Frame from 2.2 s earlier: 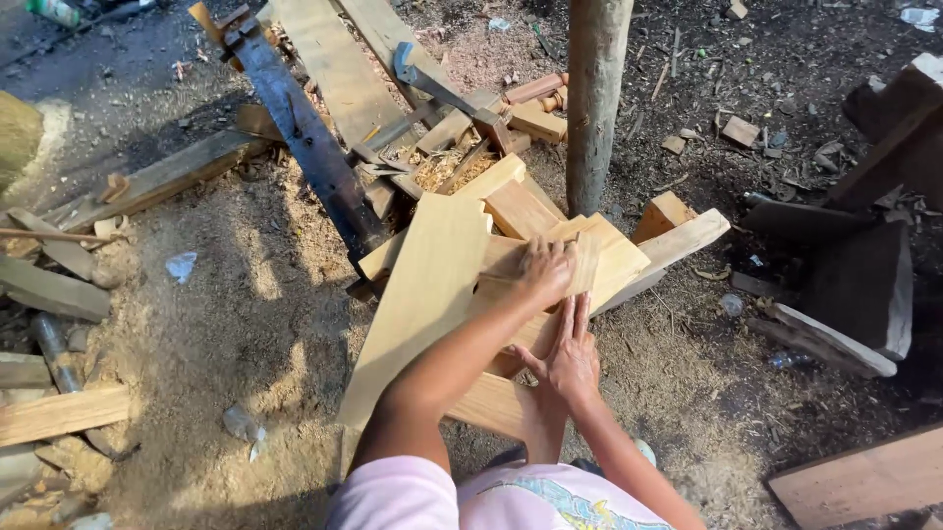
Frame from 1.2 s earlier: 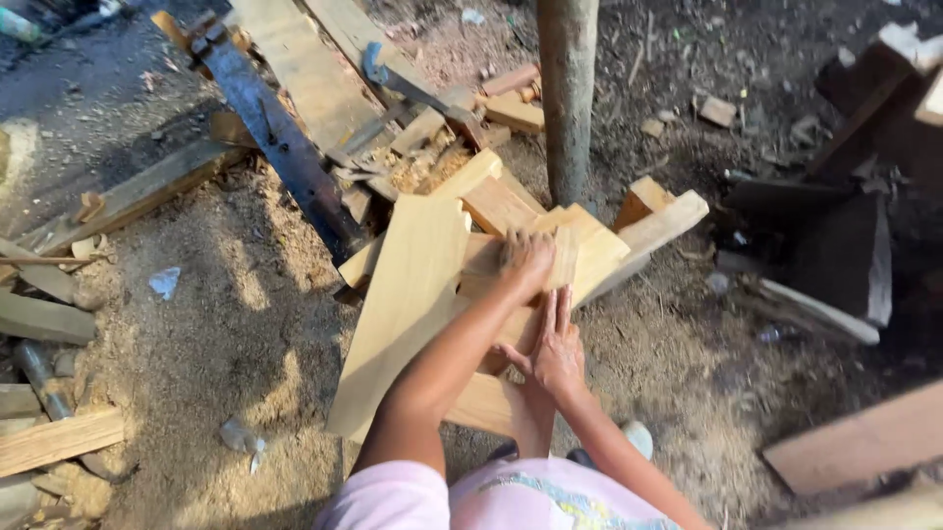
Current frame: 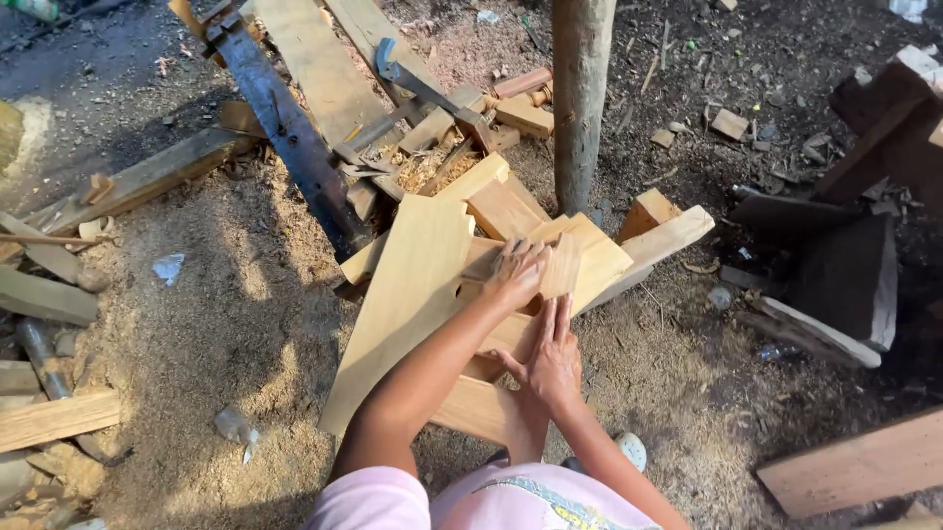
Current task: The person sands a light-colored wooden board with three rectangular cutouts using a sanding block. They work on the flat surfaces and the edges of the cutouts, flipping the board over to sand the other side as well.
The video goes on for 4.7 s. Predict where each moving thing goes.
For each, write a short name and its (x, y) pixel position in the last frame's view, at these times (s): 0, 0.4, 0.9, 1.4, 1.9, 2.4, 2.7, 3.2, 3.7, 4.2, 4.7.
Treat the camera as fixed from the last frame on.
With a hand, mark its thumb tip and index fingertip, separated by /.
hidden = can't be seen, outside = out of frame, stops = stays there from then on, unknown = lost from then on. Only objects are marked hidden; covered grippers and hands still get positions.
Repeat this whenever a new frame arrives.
small piece of sandpaper: (514, 258) (519, 250) (524, 255) (527, 250) (518, 260) (530, 251) (525, 249) (516, 254) (527, 250) stops

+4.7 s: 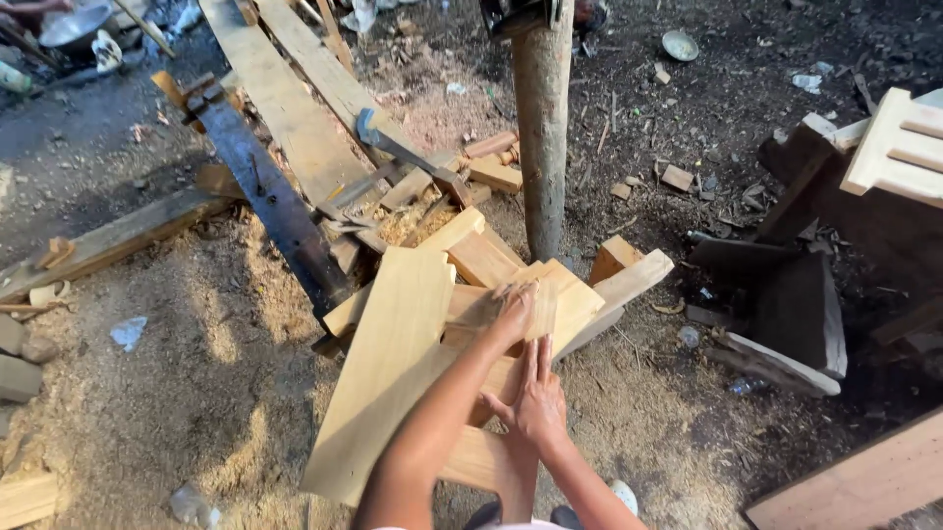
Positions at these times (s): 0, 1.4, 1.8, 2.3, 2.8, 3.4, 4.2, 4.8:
left hand: (527, 300)/(531, 279) (528, 289)/(534, 273) (524, 297)/(531, 287) (535, 291)/(535, 291) (532, 295)/(532, 296) (534, 299)/(535, 309) (538, 296)/(537, 302) (536, 288)/(536, 280)

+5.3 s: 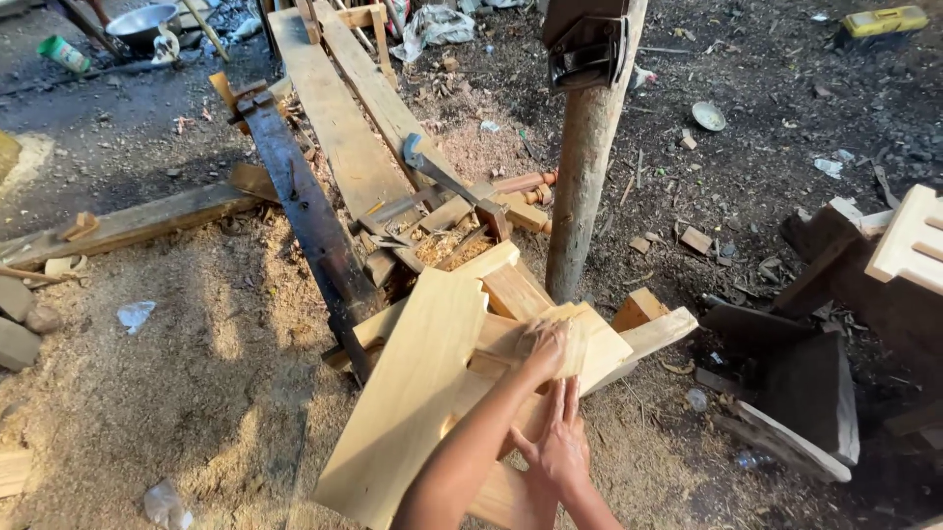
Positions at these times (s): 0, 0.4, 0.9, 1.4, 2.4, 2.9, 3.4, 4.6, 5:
left hand: (563, 332)/(568, 324) (556, 335)/(568, 320) (556, 336)/(559, 346) (543, 343)/(554, 328) (546, 337)/(549, 351) (554, 329)/(558, 330) (555, 347)/(563, 320) (558, 324)/(557, 333) (555, 325)/(557, 333)

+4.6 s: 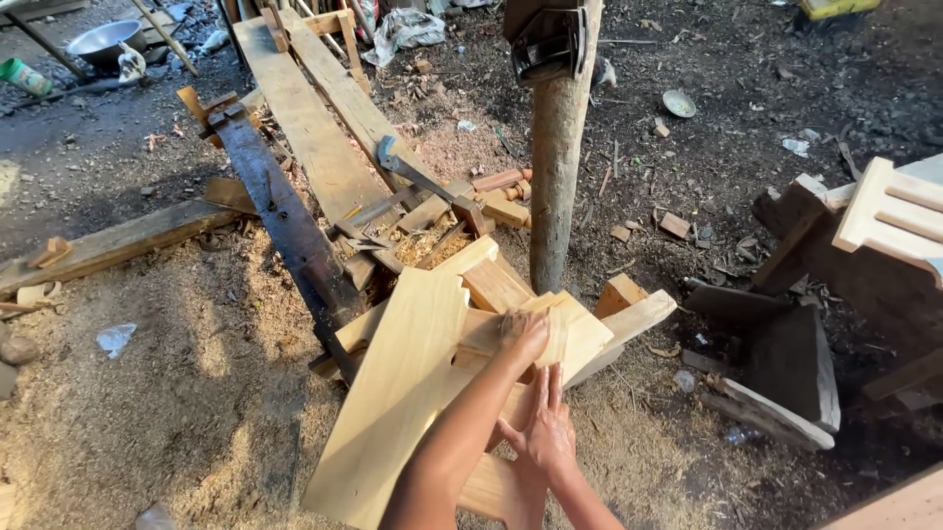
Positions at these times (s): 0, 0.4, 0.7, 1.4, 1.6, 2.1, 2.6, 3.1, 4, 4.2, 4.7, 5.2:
small piece of sandpaper: (520, 325) (514, 328) (517, 333) (515, 333) (522, 325) (518, 331) (507, 323) (511, 327) (522, 319) (523, 323) (521, 318) (504, 315)
left hand: (541, 315)/(541, 324) (537, 317)/(540, 324) (535, 327)/(538, 316) (534, 333)/(544, 308) (535, 326)/(548, 306) (536, 327)/(551, 310) (523, 327)/(543, 314) (529, 321)/(541, 316) (540, 322)/(542, 323) (536, 318)/(539, 306) (532, 324)/(541, 300) (522, 326)/(533, 311)

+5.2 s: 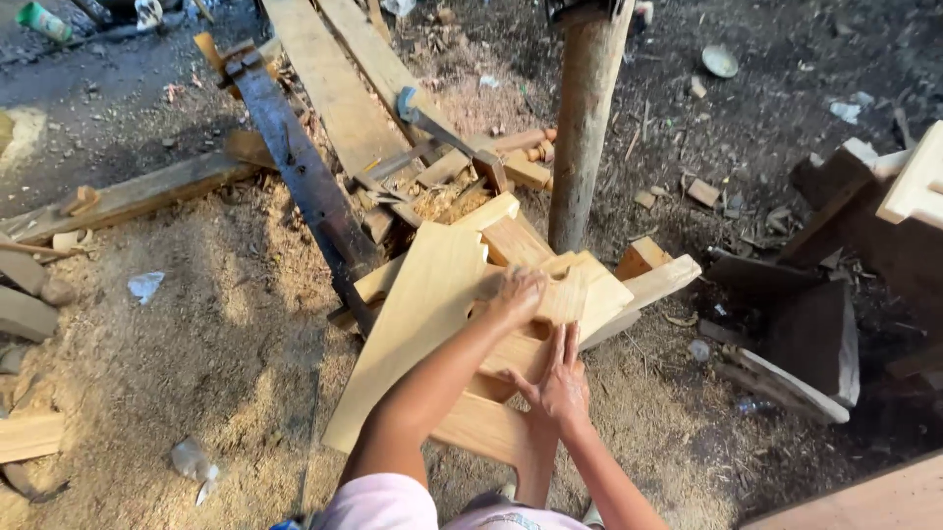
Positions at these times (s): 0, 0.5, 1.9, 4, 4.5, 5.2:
small piece of sandpaper: (517, 283) (485, 276) (479, 241) (461, 248) (465, 247) (468, 241)
left hand: (535, 294)/(547, 279) (508, 284)/(517, 275) (478, 263)/(473, 261) stops

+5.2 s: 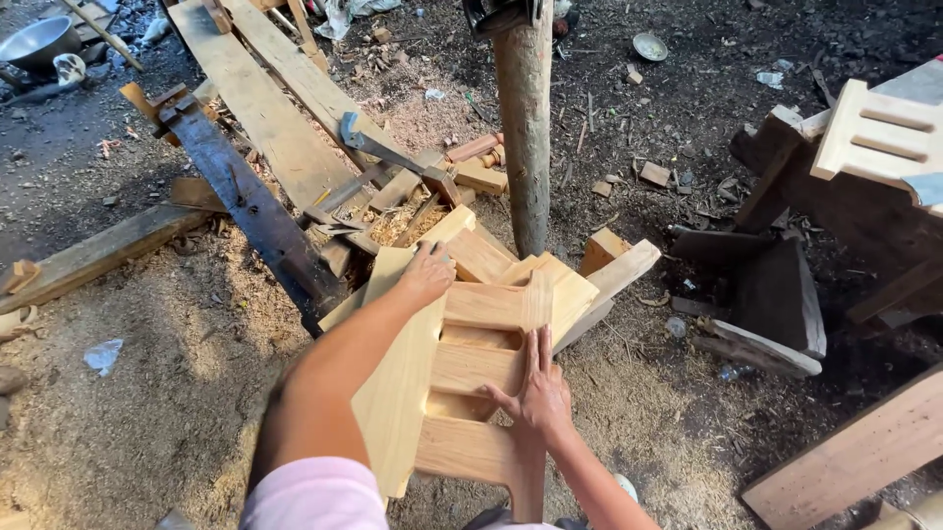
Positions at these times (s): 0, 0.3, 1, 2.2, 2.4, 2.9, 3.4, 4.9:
small piece of sandpaper: (430, 258) (424, 269) (423, 275) (441, 254) (443, 250) (433, 253) (441, 251) (442, 270)
left hand: (445, 278)/(439, 279) (439, 286)/(437, 285) (440, 287)/(447, 275) (458, 274)/(455, 276) (452, 274)/(448, 273) (442, 276)/(437, 272) (446, 274)/(439, 271) (457, 282)/(458, 284)

